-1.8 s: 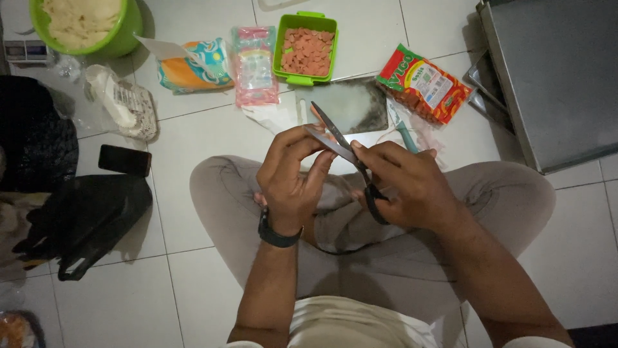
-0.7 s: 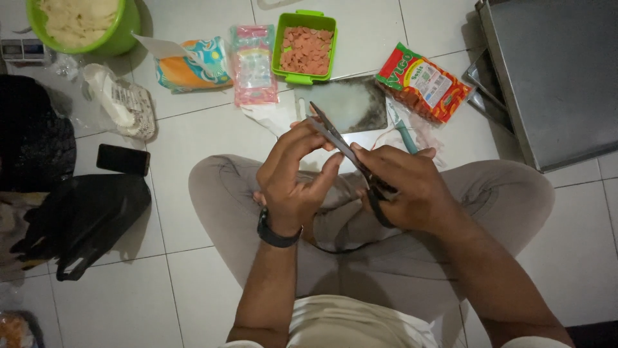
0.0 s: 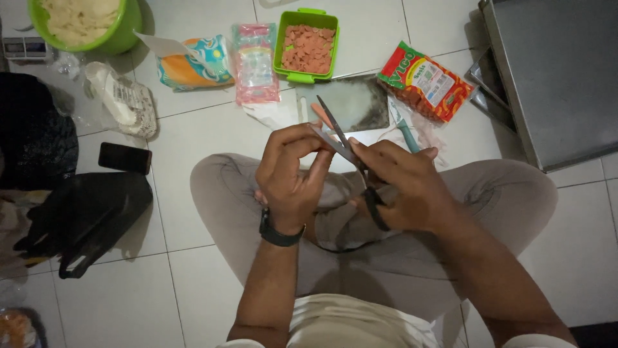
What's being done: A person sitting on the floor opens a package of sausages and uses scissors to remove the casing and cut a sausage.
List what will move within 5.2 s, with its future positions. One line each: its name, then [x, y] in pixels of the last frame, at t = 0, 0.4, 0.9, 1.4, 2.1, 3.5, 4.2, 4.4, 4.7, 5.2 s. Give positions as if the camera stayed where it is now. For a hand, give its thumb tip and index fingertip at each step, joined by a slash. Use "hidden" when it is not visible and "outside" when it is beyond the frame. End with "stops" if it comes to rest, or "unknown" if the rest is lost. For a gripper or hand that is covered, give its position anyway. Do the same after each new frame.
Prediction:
left hand: [333, 141]/[323, 141] [330, 140]/[322, 143] [331, 140]/[321, 140] [331, 139]/[322, 133] [328, 142]/[325, 129] [328, 141]/[318, 125] [317, 140]/[318, 122] stops
right hand: [351, 199]/[352, 144] [350, 188]/[350, 142] [353, 183]/[351, 144] [356, 185]/[353, 150] [357, 191]/[352, 152] [359, 187]/[356, 145] [358, 184]/[350, 143] [358, 182]/[351, 143] [358, 178]/[350, 142] [362, 177]/[354, 140]

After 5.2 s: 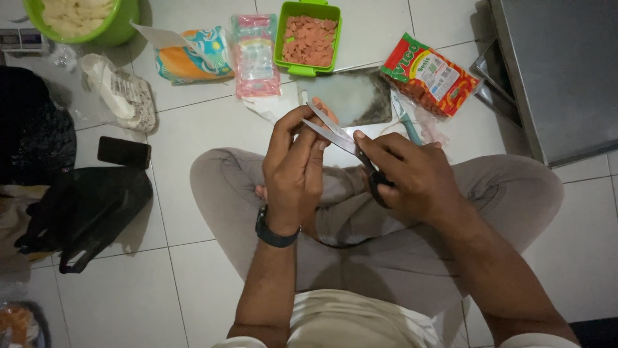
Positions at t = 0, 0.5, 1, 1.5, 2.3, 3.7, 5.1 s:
black-handled scissors: [359, 155] [358, 156] [358, 163] [363, 161] [364, 155] [369, 143] [384, 135]
pink sausage: [323, 136] [321, 137] [322, 138] [323, 135] [319, 132] [315, 132] [303, 114]
clear plastic sausage casing: hidden hidden hidden hidden [328, 122] [330, 114] [338, 102]
left hand: [317, 134]/[323, 116] [329, 136]/[325, 119] [320, 135]/[326, 125] [325, 139]/[308, 116] [323, 137]/[317, 118] [309, 134]/[307, 110] [304, 123]/[297, 92]
right hand: [365, 172]/[358, 133] [369, 176]/[355, 139] [363, 194]/[354, 155] [362, 192]/[356, 148] [363, 185]/[357, 143] [365, 175]/[364, 132] [379, 166]/[380, 124]

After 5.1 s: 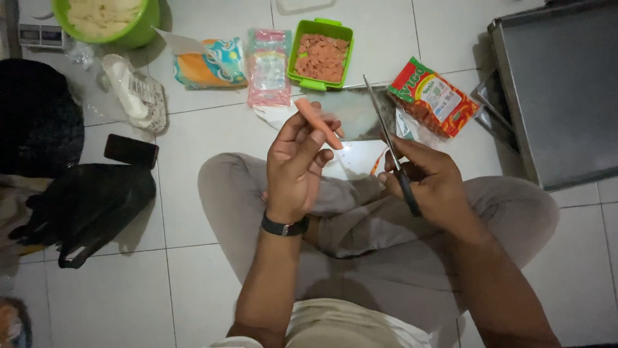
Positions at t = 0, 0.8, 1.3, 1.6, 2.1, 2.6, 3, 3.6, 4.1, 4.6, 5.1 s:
black-handled scissors: [392, 149] [400, 144] [403, 139] [406, 138] [412, 135] [425, 129] [421, 130] [425, 128] [431, 124] [438, 120] [443, 117]
pink sausage: [319, 124] [313, 122] [311, 120] [310, 120] [304, 118] [311, 121] [302, 120] [300, 120] [292, 122] stops
clear plastic sausage casing: [351, 115] [355, 109] [357, 106] [359, 105] [361, 104] [372, 103] [363, 103] [367, 104] [367, 101] [375, 98] [378, 98]
left hand: [320, 132]/[314, 104] [313, 132]/[307, 101] [308, 131]/[304, 100] [316, 134]/[305, 102] [311, 134]/[299, 98] [316, 139]/[304, 104] [306, 137]/[297, 104] [309, 139]/[297, 104] [310, 139]/[290, 104] [304, 140]/[288, 101] [303, 140]/[286, 100]
right hand: [386, 178]/[388, 138] [390, 173]/[392, 130] [393, 171]/[397, 129] [395, 168]/[400, 125] [398, 166]/[406, 121] [407, 157]/[417, 111] [403, 160]/[413, 114] [405, 157]/[417, 112] [409, 155]/[422, 112] [414, 152]/[428, 107] [417, 151]/[435, 105]

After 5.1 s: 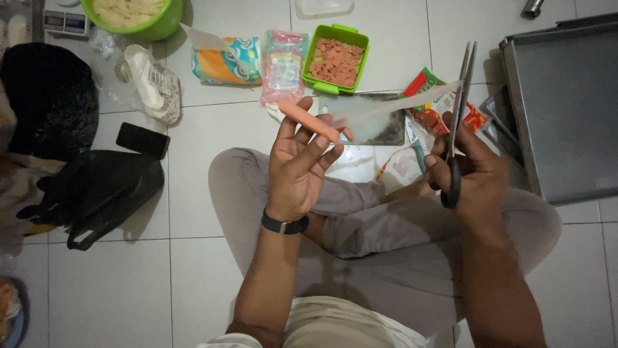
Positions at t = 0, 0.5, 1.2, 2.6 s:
black-handled scissors: [456, 129] [462, 124] [470, 122] [491, 117]
clear plastic sausage casing: [395, 105] [396, 103] [401, 105] [419, 105]
left hand: [321, 140]/[306, 101] [301, 131]/[303, 104] [300, 134]/[298, 101] [306, 136]/[294, 100]
right hand: [428, 159]/[449, 116] [432, 154]/[453, 111] [438, 152]/[462, 109] [454, 152]/[475, 109]

